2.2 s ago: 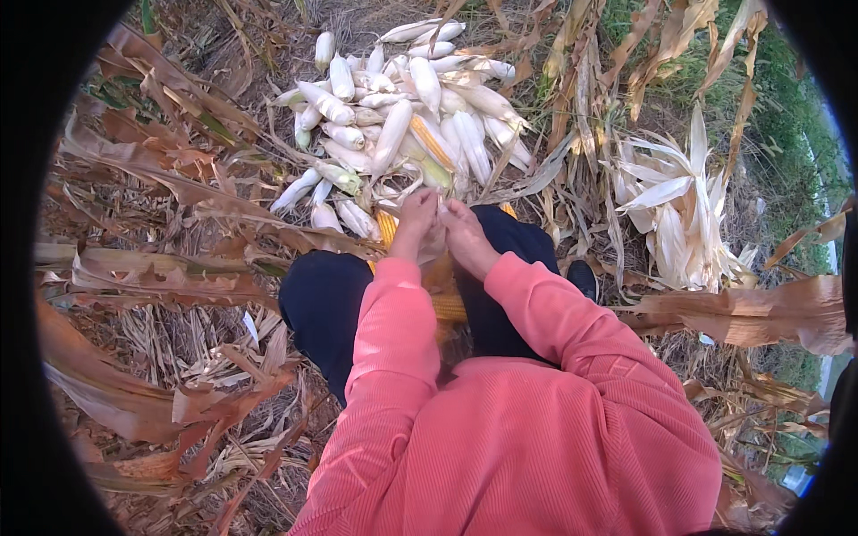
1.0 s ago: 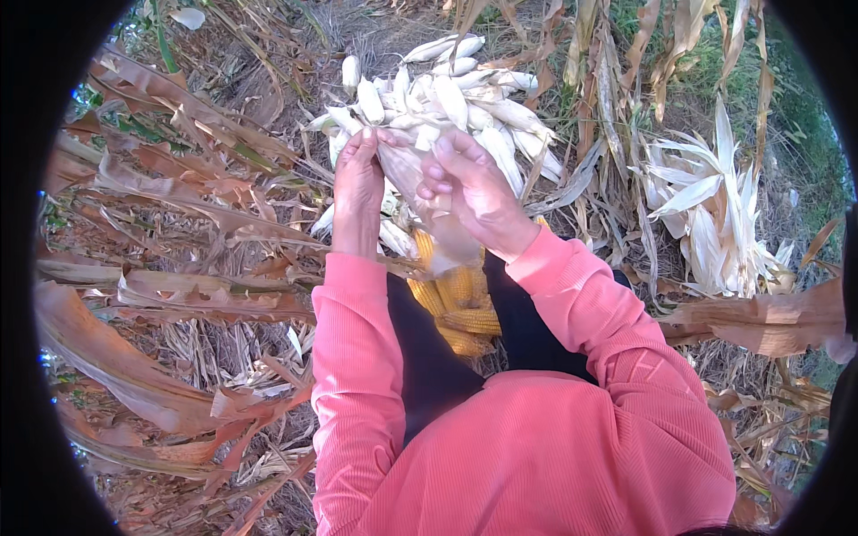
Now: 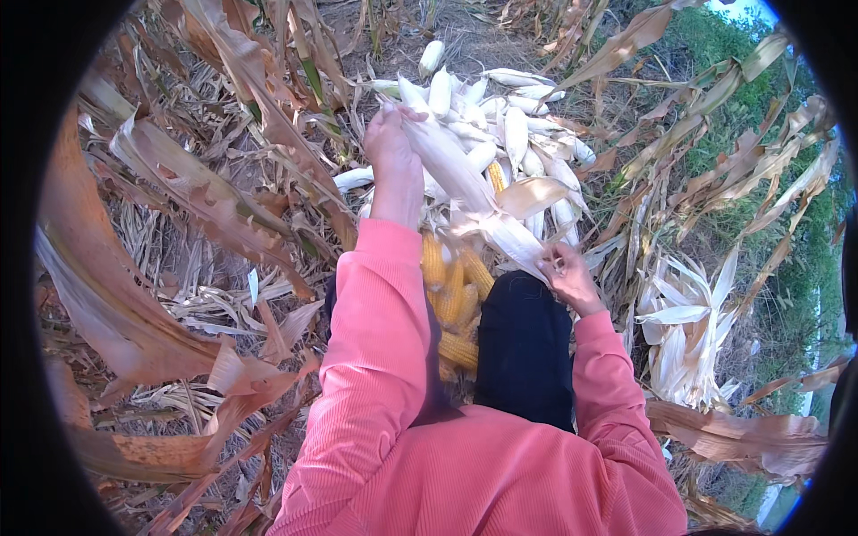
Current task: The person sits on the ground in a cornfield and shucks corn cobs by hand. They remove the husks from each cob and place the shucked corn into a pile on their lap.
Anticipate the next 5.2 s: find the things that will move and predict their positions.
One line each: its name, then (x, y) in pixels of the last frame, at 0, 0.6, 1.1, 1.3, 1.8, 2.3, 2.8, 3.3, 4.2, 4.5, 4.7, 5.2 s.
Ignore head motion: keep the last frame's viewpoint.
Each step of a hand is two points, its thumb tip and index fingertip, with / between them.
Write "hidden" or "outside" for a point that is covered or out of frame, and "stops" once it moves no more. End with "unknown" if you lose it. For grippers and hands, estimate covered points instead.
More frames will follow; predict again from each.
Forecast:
yellow corn cob: (442, 158) (466, 182) (478, 194) (489, 189) (496, 191) (494, 190) (495, 189) (477, 171) (475, 164) (472, 164) (477, 164) (556, 183)
pale corn husk: (483, 209) (474, 243) (479, 254) (485, 252) (492, 254) (488, 246) (479, 242) (483, 224) (503, 233) (474, 224) (464, 239) (498, 200)
left hand: (390, 106)/(404, 109) (455, 114)/(468, 108) (470, 124)/(480, 116) (483, 136)/(487, 127) (493, 149)/(494, 145) (490, 141)/(493, 137) (499, 149)/(498, 146) (463, 132)/(464, 127) (426, 119)/(417, 112) (436, 131)/(435, 127) (442, 131)/(440, 129) (391, 119)/(388, 117)
right hand: (543, 260)/(549, 256) (460, 142)/(463, 129) (478, 143)/(482, 144) (494, 143)/(496, 145) (503, 136)/(503, 144) (498, 133)/(498, 142) (510, 143)/(507, 150) (516, 163)/(511, 164) (592, 254)/(595, 251) (511, 206)/(536, 169) (472, 181)/(493, 163) (608, 172)/(594, 168)

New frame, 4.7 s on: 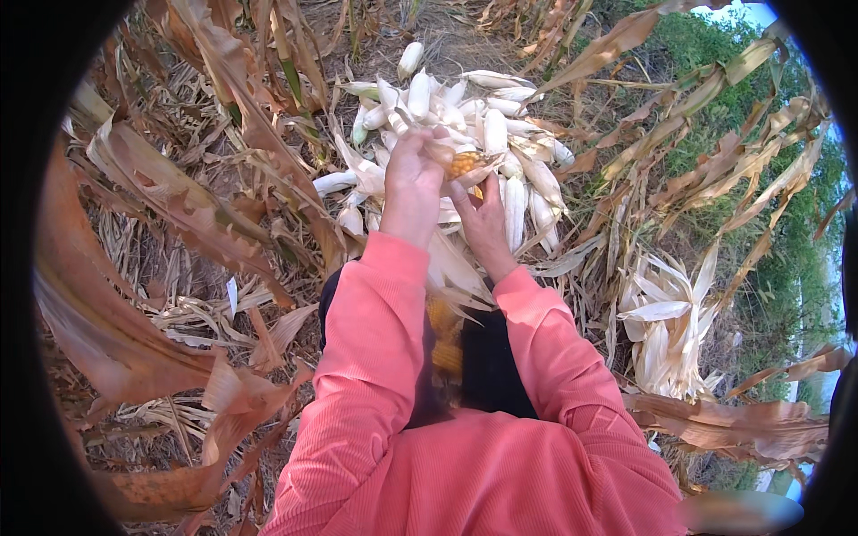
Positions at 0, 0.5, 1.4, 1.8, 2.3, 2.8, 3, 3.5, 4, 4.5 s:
yellow corn cob: (460, 167) (536, 185) (530, 168) (511, 148) (512, 143) (494, 152) (504, 147) (416, 145) (455, 141) (463, 153)
pale corn husk: (448, 244) (479, 204) (508, 249) (513, 242) (504, 238) (514, 253) (512, 245) (501, 241) (508, 253) (463, 284)
left hand: (424, 135)/(422, 133) (373, 122)/(369, 121) (543, 189)/(538, 161) (527, 177)/(514, 157) (527, 175)/(511, 150) (497, 152)/(501, 137) (519, 151)/(505, 132) (391, 100)/(402, 106) (452, 109)/(447, 103) (452, 125)/(453, 107)
right hand: (455, 185)/(476, 166) (589, 174)/(574, 170) (544, 146)/(561, 122) (549, 91)/(517, 108) (553, 99)/(522, 108) (554, 131)/(550, 133) (563, 136)/(556, 138) (580, 196)/(568, 206) (502, 211)/(511, 162) (444, 248)/(433, 215)

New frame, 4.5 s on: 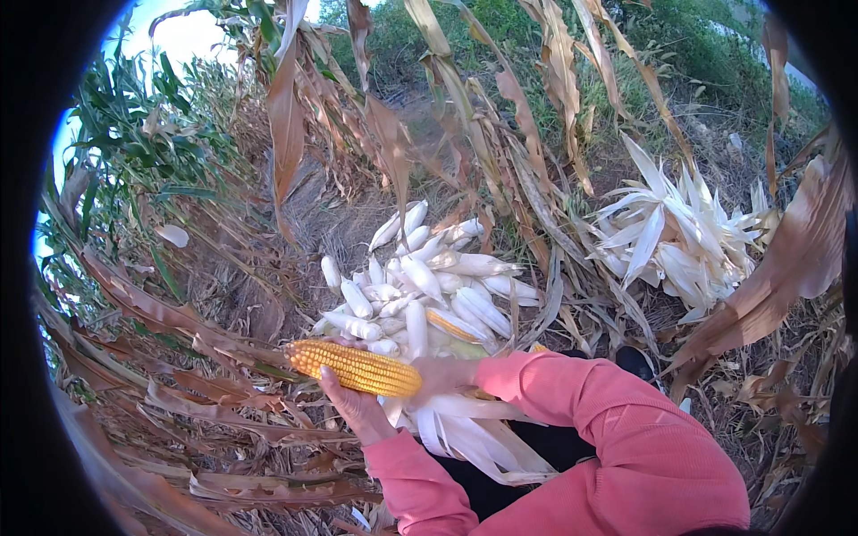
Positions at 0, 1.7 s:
yellow corn cob: (355, 368) (371, 358)
pale corn husk: (456, 418) (663, 240)
left hand: (327, 371)/(330, 345) (352, 334)/(346, 330)
right hand: (416, 413)/(399, 396) (583, 234)/(580, 211)

